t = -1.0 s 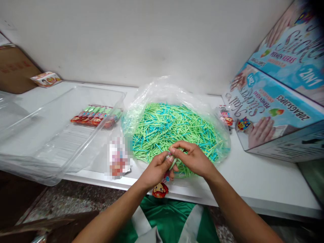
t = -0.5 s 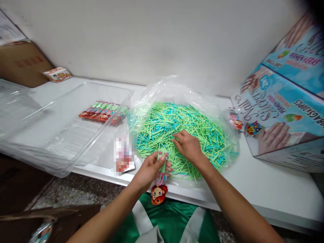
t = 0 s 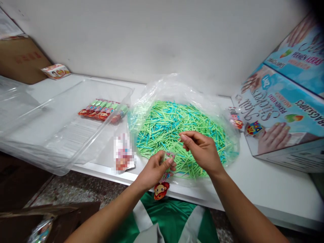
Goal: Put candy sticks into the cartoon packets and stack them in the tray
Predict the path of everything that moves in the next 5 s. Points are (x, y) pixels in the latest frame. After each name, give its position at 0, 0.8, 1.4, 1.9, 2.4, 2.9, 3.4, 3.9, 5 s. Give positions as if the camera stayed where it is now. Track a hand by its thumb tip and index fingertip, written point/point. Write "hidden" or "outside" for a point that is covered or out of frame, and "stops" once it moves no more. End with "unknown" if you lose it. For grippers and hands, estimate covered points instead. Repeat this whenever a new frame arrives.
cartoon candy packet: (164, 178) (168, 177) (167, 177) (170, 166) (168, 154) (87, 97) (102, 108) hidden hidden
left hand: (174, 159)/(171, 161) (181, 164)/(179, 164) (181, 165)/(181, 163) (176, 161)/(178, 157) (173, 160)/(173, 151) (87, 90)/(84, 84) (106, 105)/(102, 97) unknown
right hand: (183, 137)/(180, 136) (189, 142)/(183, 139) (179, 155)/(170, 151) (182, 155)/(177, 157) (181, 150)/(177, 151) (186, 140)/(183, 140) (182, 142)/(180, 141) (177, 143)/(175, 143) (179, 167)/(173, 167)

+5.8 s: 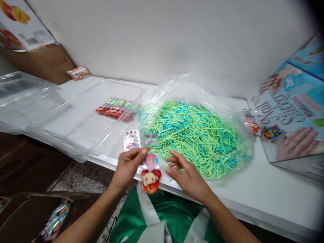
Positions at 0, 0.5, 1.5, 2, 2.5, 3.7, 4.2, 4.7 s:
cartoon candy packet: (151, 165) (169, 170) (170, 162) (181, 117) (185, 123) (174, 158) (178, 155) (187, 165)
bunch of green candy sticks: hidden (181, 169) (197, 137) (195, 136) (213, 129) (198, 147) (191, 153) (189, 152)
left hand: (146, 151)/(148, 150) (175, 156)/(176, 158) (175, 145)/(178, 148) (191, 114)/(193, 115) (187, 114)/(190, 115) (185, 150)/(181, 151) (185, 155)/(184, 156) (192, 166)/(195, 168)
right hand: (171, 167)/(170, 157) (185, 167)/(184, 173) (194, 140)/(199, 146) (195, 137)/(196, 140) (211, 126)/(206, 129) (198, 153)/(200, 157) (196, 160)/(200, 163) unknown

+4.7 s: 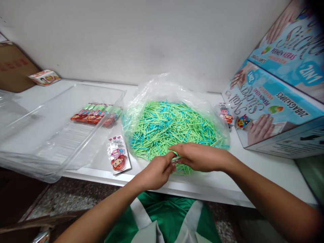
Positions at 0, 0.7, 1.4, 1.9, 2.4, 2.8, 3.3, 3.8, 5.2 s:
cartoon candy packet: (171, 164) (165, 179) (170, 182) (171, 184) (171, 186) (171, 186) (169, 185) (152, 181) (158, 179)
bunch of green candy sticks: (172, 151) (169, 149) (174, 153) (175, 154) (176, 155) (177, 156) (176, 156) (153, 151) (164, 153)
left hand: (176, 165)/(178, 166) (171, 154)/(171, 163) (177, 158)/(178, 165) (177, 159)/(178, 165) (176, 159)/(179, 166) (177, 160)/(180, 167) (177, 160)/(179, 167) (159, 159)/(159, 158) (171, 165)/(168, 161)

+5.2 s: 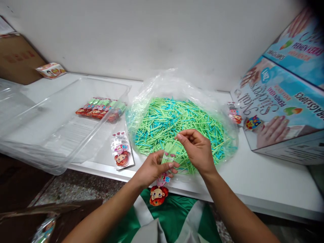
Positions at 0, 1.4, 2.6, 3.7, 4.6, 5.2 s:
cartoon candy packet: (163, 178) (145, 140) (93, 109) hidden hidden hidden
cartoon candy packet: (122, 150) (122, 150) (122, 150) (121, 151) (155, 177) (156, 171)
bunch of green candy sticks: (170, 151) (146, 134) hidden hidden hidden hidden
bunch of green candy sticks: hidden hidden hidden hidden (174, 167) (179, 142)
left hand: (176, 164)/(173, 160) (143, 142)/(144, 140) (100, 106)/(99, 102) (114, 146)/(113, 150) (160, 162)/(161, 163) (161, 154)/(163, 156)
right hand: (177, 137)/(178, 135) (168, 141)/(164, 137) (171, 135)/(170, 133) (179, 162)/(175, 161) (179, 166)/(177, 168) (183, 143)/(185, 144)

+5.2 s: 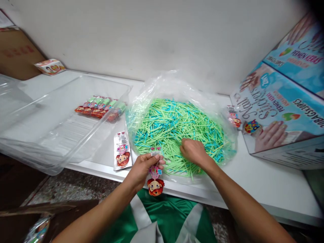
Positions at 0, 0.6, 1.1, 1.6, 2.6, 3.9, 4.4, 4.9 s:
cartoon candy packet: (155, 173) (166, 117) (172, 121) (171, 140) (166, 151) (168, 172) (172, 174) (170, 177)
bunch of green candy sticks: (179, 144) (183, 136) (197, 129) (185, 141) (179, 149) (178, 147) (180, 149) (180, 151)
left hand: (161, 155)/(163, 158) (172, 114)/(174, 117) (177, 112)/(178, 110) (178, 133)/(177, 136) (174, 151)/(175, 152) (179, 156)/(179, 161) (180, 157)/(181, 163) (180, 159)/(183, 167)
right hand: (183, 145)/(184, 146) (186, 137)/(187, 139) (197, 126)/(190, 128) (182, 144)/(181, 151) (185, 156)/(190, 159) (184, 148)/(181, 149) (186, 151)/(184, 145) (184, 150)/(183, 152)

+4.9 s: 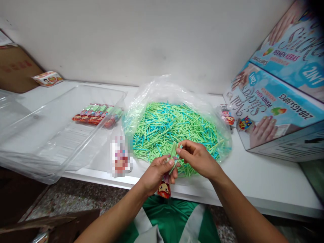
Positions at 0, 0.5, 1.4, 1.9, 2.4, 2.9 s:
cartoon candy packet: (167, 178) (167, 179) (167, 180) (152, 182) (150, 174) (156, 171)
bunch of green candy sticks: (175, 152) (175, 152) (176, 156) (161, 157) (155, 150) (163, 147)
left hand: (175, 160)/(178, 167) (175, 160)/(180, 167) (176, 162)/(180, 170) (160, 162)/(162, 167) (156, 156)/(159, 160) (163, 155)/(164, 158)
right hand: (178, 151)/(177, 152) (178, 151)/(178, 152) (180, 149)/(176, 146) (168, 144)/(166, 144) (163, 134)/(162, 133) (171, 134)/(172, 130)

